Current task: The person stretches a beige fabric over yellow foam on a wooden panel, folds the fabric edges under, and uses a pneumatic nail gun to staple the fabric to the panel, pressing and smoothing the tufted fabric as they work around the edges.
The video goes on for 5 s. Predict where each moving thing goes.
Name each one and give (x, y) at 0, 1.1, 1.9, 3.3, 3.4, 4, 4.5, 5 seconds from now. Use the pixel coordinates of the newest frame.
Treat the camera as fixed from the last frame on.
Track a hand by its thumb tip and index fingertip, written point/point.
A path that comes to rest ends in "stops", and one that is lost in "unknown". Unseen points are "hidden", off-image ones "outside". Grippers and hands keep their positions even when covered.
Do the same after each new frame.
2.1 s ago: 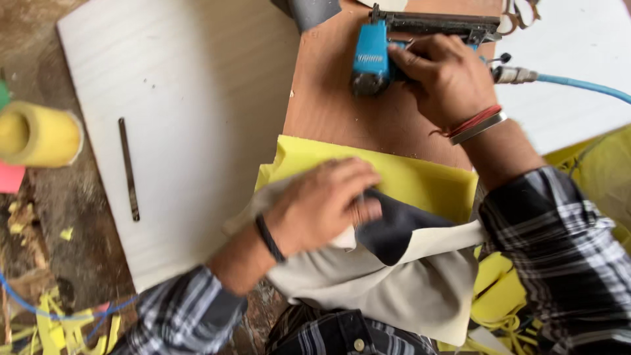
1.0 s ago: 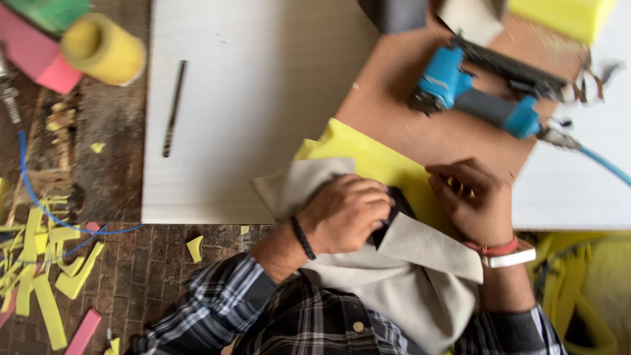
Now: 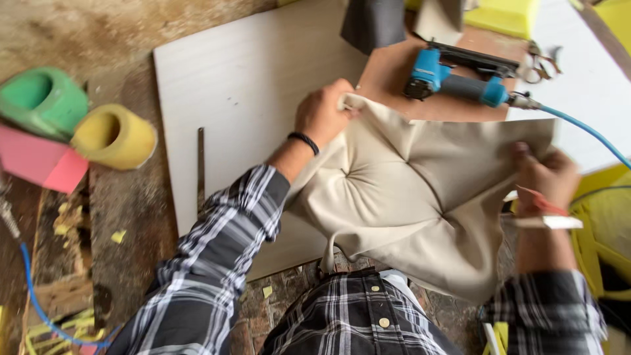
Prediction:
beige fabric with grey backing: (409, 192) (413, 182) (359, 156) (367, 157) (371, 163) (396, 176) (396, 176) (384, 179)
left hand: (358, 114)/(348, 100) (389, 130)/(388, 113) (251, 179)/(251, 177) (254, 107)/(252, 103) (267, 117)/(264, 114) (328, 215)/(321, 209) (379, 240)/(379, 238) (333, 248)/(327, 241)
right hand: (516, 148)/(518, 150) (512, 163)/(523, 157) (299, 186)/(300, 151) (317, 176)/(311, 157) (316, 180)/(311, 157) (342, 224)/(336, 212) (412, 206)/(405, 198) (378, 183)/(372, 178)

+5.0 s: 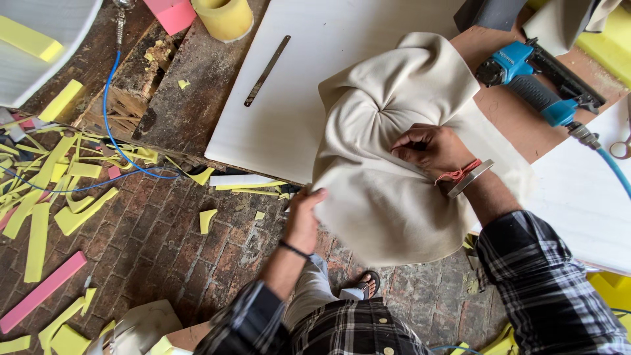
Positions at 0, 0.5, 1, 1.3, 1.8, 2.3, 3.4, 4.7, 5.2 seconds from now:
blue pneumatic nail gun: (532, 81) (532, 81) (532, 81) (532, 81) (532, 81) (532, 81) (532, 81) (403, 114) (401, 113)
beige fabric with grey backing: (404, 148) (431, 118) (451, 114) (452, 111) (451, 111) (450, 118) (416, 110) (410, 92) (391, 98)
left hand: (326, 189)/(326, 184) (622, 290)/outside (405, 102)/(418, 76) (410, 144)/(414, 134) (413, 146)/(413, 136) (401, 152)/(400, 143) (384, 164)/(383, 157) (372, 158)/(363, 148) (372, 158)/(365, 152)
right hand: (399, 155)/(396, 149) (446, 113)/(443, 103) (464, 127)/(462, 114) (467, 130)/(464, 116) (466, 131)/(464, 115) (592, 128)/(600, 107) (390, 165)/(385, 158) (431, 129)/(435, 108) (427, 126)/(434, 109)

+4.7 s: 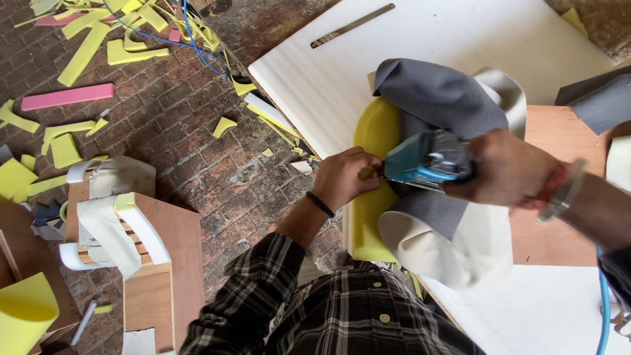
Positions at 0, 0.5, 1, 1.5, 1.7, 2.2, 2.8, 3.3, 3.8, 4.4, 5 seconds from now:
blue pneumatic nail gun: (434, 161) (431, 157) (444, 171) (447, 161) (489, 175) (423, 332) (289, 280) (290, 268) (287, 281) (319, 260) (236, 269)
beige fabric with grey backing: (449, 148) (428, 141) (426, 140) (426, 140) (426, 140) (435, 187) (437, 220) (419, 229) (411, 228) (420, 229) (418, 223)
wooden panel with yellow foam: (552, 187) (552, 187) (552, 187) (537, 195) (552, 158) (517, 216) (501, 180) stops
left hand: (379, 180)/(377, 166) (380, 180)/(377, 170) (360, 137)/(363, 130) (391, 137)/(397, 118) (392, 142)/(393, 124) (380, 206)/(390, 205) (374, 231)/(385, 258) (345, 244)/(375, 278) (333, 253)/(362, 287) (343, 257)/(371, 290) (347, 242)/(379, 279)
right hand: (449, 191)/(467, 175) (447, 186)/(466, 176) (459, 198)/(465, 188) (462, 189)/(479, 183) (479, 210)/(491, 195) (387, 325)/(392, 333) (273, 265)/(272, 272) (277, 253)/(259, 258) (265, 269)/(254, 277) (300, 250)/(281, 252) (235, 251)/(253, 270)

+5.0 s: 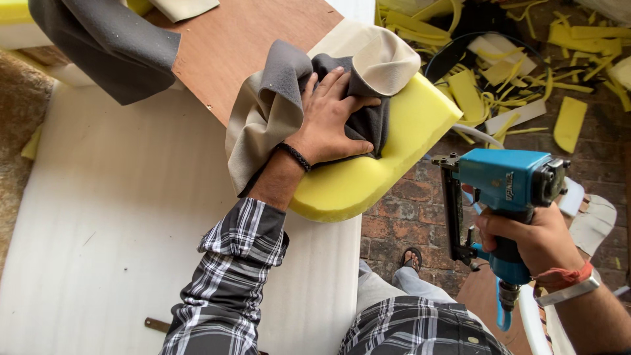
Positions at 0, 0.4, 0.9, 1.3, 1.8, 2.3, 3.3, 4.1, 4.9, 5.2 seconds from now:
blue pneumatic nail gun: (501, 202) (484, 216) (481, 220) (483, 204) (497, 178) (542, 144) (501, 82) (309, 13) (306, 21) (306, 21)
beige fabric with grey backing: (320, 99) (319, 100) (318, 100) (322, 96) (333, 95) (340, 79) (340, 79) (270, 70) (219, 115) (180, 161)
wooden panel with yellow foam: (246, 39) (246, 39) (246, 39) (246, 39) (246, 39) (246, 39) (246, 39) outside (187, 20) (169, 47)
left hand: (370, 151)/(374, 102) (366, 159)/(371, 109) (362, 162)/(364, 117) (361, 160)/(364, 120) (365, 145)/(374, 116) (526, 197)/(496, 140) (467, 132)/(444, 126) (295, 100)/(273, 92) (263, 218)/(222, 248) (214, 256)/(151, 291)
right hand: (480, 223)/(471, 196) (464, 237)/(466, 223) (461, 243)/(445, 211) (480, 233)/(444, 198) (504, 204)/(464, 166) (552, 168)/(527, 142) (496, 116)/(458, 96) (322, 32)/outside (273, 103)/(248, 99) (255, 158)/(219, 149)

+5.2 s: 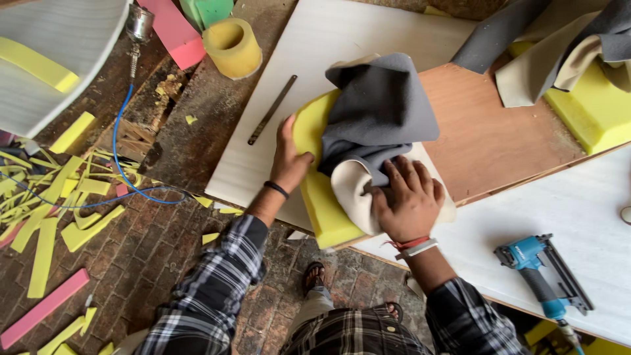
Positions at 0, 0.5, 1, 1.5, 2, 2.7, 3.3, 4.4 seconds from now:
beige fabric with grey backing: (380, 133) (365, 163) (354, 165) (356, 166) (362, 167) (364, 172) (361, 175) (355, 156)
left hand: (309, 150)/(294, 109) (327, 171)/(325, 130) (277, 161)/(281, 175) (272, 150)/(266, 141) (372, 203)/(376, 202) (374, 213)/(383, 211) (368, 211)/(379, 216) (364, 206)/(372, 200)
right hand: (376, 190)/(388, 162) (298, 257)/(271, 254) (344, 222)/(356, 187) (407, 247)/(398, 248) (383, 257)/(380, 252) (401, 252)/(398, 249) (393, 259)/(393, 254) (451, 197)/(437, 199)

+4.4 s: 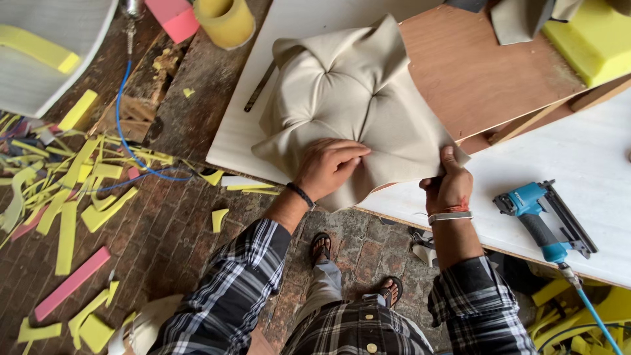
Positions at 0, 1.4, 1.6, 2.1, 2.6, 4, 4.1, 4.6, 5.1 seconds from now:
blue pneumatic nail gun: (540, 219) (540, 219) (540, 219) (540, 219) (544, 221) (473, 191) (475, 187) (492, 210) (492, 210)
beige fabric with grey backing: (350, 110) (345, 120) (346, 118) (334, 115) (335, 114) (337, 113) (337, 112) (350, 115) (354, 117)
left hand: (359, 157)/(367, 151) (411, 147)/(407, 108) (414, 152)/(409, 110) (429, 159)/(431, 116) (431, 158)/(434, 114) (408, 151)/(429, 110) (412, 157)/(431, 110) (347, 154)/(361, 152) (355, 165)/(355, 164)
right hand: (450, 146)/(435, 151) (467, 136)/(449, 140) (470, 141)/(455, 146) (448, 148)/(435, 154) (479, 221)/(551, 202) (446, 197)/(454, 197) (453, 197)/(470, 194) (356, 189)/(360, 182) (365, 192)/(363, 194)

